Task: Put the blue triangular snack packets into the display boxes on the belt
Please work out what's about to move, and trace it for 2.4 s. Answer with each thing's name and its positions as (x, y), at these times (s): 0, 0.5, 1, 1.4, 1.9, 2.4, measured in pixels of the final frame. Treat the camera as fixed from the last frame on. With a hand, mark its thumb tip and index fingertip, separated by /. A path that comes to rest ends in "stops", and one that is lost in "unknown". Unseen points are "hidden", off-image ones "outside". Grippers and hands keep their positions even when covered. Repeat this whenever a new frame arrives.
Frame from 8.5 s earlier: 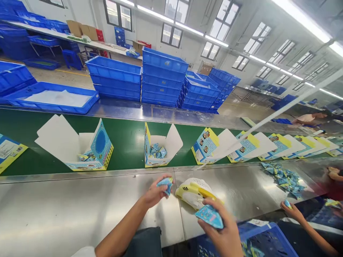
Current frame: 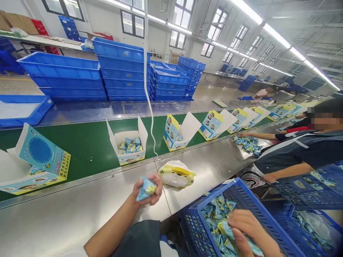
blue triangular snack packet: (146, 189) (161, 187) (159, 187) (173, 198) (167, 187) (166, 184)
blue triangular snack packet: (238, 238) (247, 232) (256, 227) (250, 221) (233, 214) (215, 211)
left hand: (146, 180)/(162, 180) (162, 181)/(172, 182) (157, 178)/(169, 179) (171, 197)/(179, 192) (165, 181)/(177, 180) (162, 174)/(173, 173)

